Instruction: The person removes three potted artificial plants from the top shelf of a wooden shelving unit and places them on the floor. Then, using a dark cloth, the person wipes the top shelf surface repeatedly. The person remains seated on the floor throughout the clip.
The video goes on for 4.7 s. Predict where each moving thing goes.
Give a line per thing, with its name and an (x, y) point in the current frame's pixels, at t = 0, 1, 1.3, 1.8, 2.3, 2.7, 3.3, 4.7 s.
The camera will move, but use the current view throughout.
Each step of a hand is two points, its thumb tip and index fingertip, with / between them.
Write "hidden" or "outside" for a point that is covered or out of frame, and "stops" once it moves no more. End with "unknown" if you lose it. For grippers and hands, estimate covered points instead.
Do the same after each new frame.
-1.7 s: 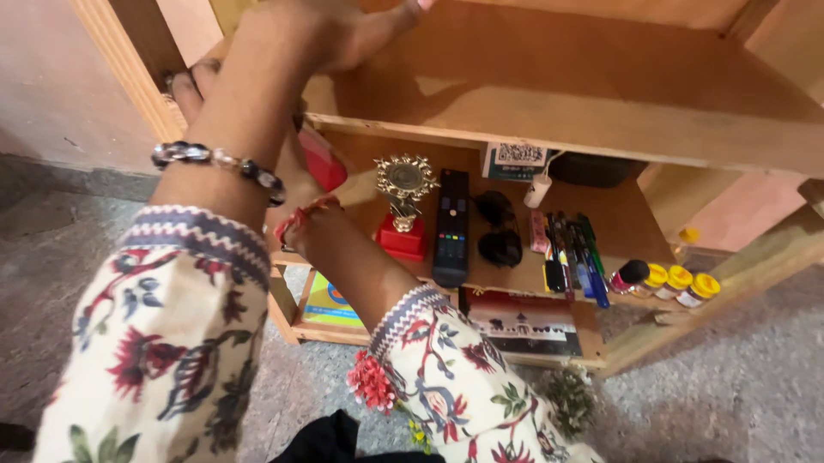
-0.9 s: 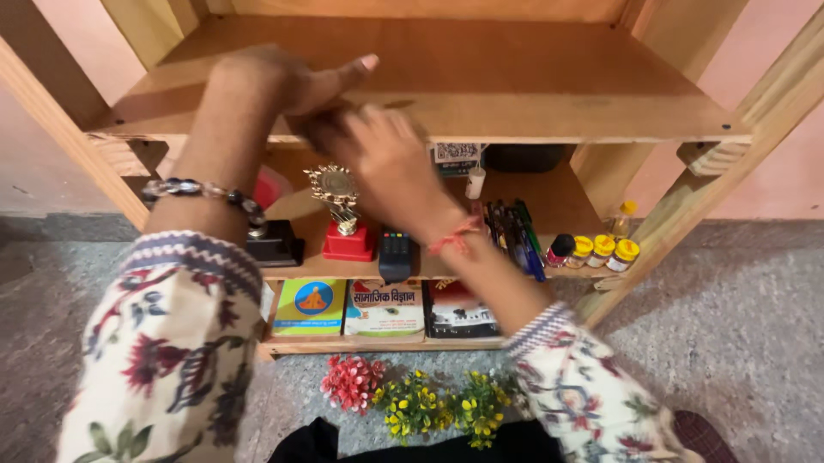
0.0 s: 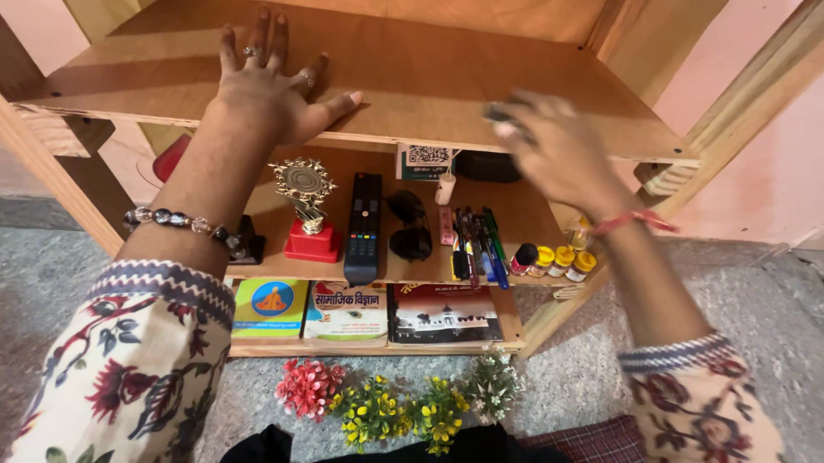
dark grey-brown cloth: (505, 118) (614, 91) (563, 68) (301, 24) (554, 48) (494, 54) (320, 55) (179, 17)
left hand: (358, 103)/(326, 49) (351, 81)/(316, 35) (354, 84)/(321, 37) (326, 60)/(279, 12) (334, 62)/(294, 11) (340, 75)/(295, 9) (346, 83)/(311, 27) (189, 42)/(162, 17)
right hand: (504, 132)/(499, 110) (609, 99)/(601, 81) (539, 79)/(537, 68) (299, 65)/(279, 43) (556, 55)/(561, 40) (515, 74)/(513, 53) (355, 43)/(329, 30) (365, 60)/(369, 54)

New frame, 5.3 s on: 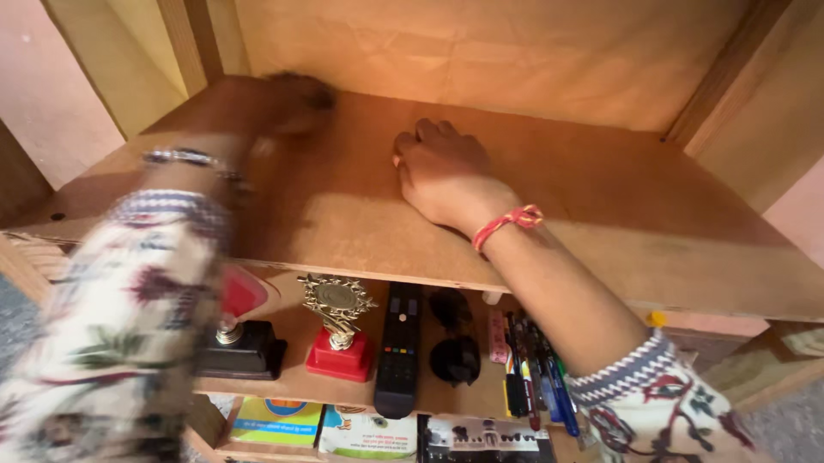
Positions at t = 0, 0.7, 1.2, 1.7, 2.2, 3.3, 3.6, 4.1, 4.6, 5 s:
dark grey-brown cloth: (306, 96) (178, 111) (347, 146) (271, 155) (361, 205) (326, 195) (317, 230) (687, 227) (621, 244) (376, 208)
left hand: (318, 124)/(315, 99) (223, 136)/(208, 106) (365, 177)/(349, 150) (278, 187)/(275, 154) (341, 239)/(334, 193) (319, 189)/(280, 76) (310, 145)/(292, 104) (346, 165)/(317, 122) (406, 196)/(365, 139) (383, 171)/(353, 123)
right hand: (401, 161)/(405, 156) (462, 126)/(465, 130) (466, 130)/(472, 131) (484, 130)/(486, 136) (477, 130)/(476, 132) (330, 203)/(338, 189) (316, 235)/(334, 205) (688, 229)/(682, 222) (631, 251)/(632, 233) (380, 214)/(395, 187)

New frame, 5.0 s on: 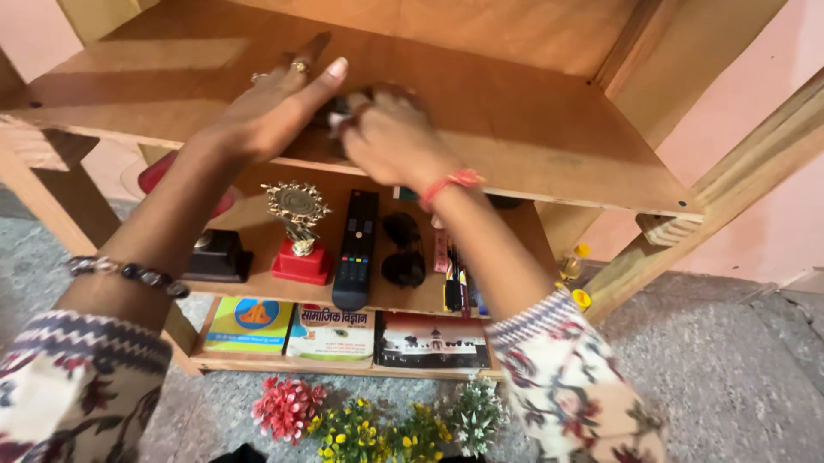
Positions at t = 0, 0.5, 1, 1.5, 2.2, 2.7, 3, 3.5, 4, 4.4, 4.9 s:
dark grey-brown cloth: (336, 116) (535, 110) (550, 116) (322, 50) (597, 106) (575, 248) (475, 383) outside outside stops
potted artificial plant with yellow flowers: (350, 433) (350, 433) (350, 433) (350, 433) (350, 433) (350, 433) (350, 433) (350, 433) (369, 428) (372, 429) (357, 454)
left hand: (339, 70)/(314, 30) (320, 58)/(305, 23) (339, 67)/(317, 29) (317, 54)/(308, 24) (314, 44)/(302, 19) (324, 245)/(305, 206) (329, 421)/(301, 372) outside/(337, 400) (346, 462)/(344, 418) outside/(349, 420) outside/(337, 444)
right hand: (339, 119)/(354, 99) (536, 124)/(521, 107) (544, 119)/(541, 108) (330, 65)/(327, 50) (598, 112)/(580, 104) (597, 226)/(586, 211) (497, 375)/(484, 358) outside outside/(366, 446) outside/(366, 447) outside/(379, 444)

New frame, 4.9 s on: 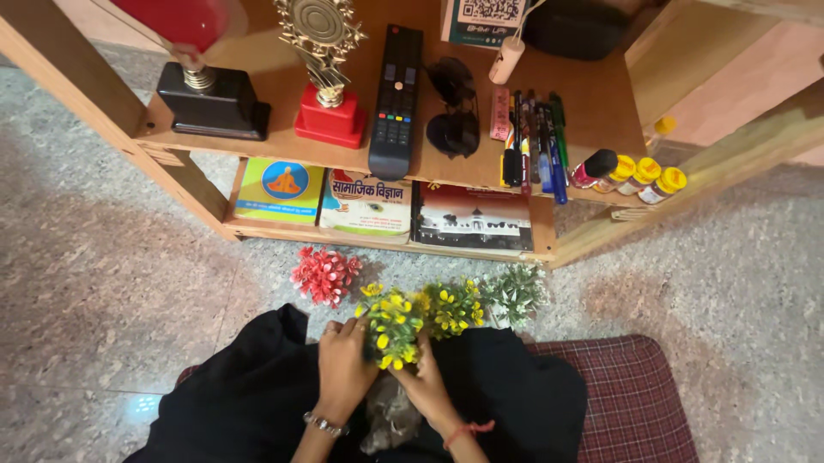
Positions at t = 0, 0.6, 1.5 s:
dark grey-brown cloth: (390, 415) (390, 415) (517, 424)
potted artificial plant with yellow flowers: (393, 329) (465, 384) outside
left hand: (374, 357)/(371, 319) outside/(406, 376) outside/(385, 368)
right hand: (387, 364)/(411, 322) (447, 394)/(469, 344) outside/(602, 418)

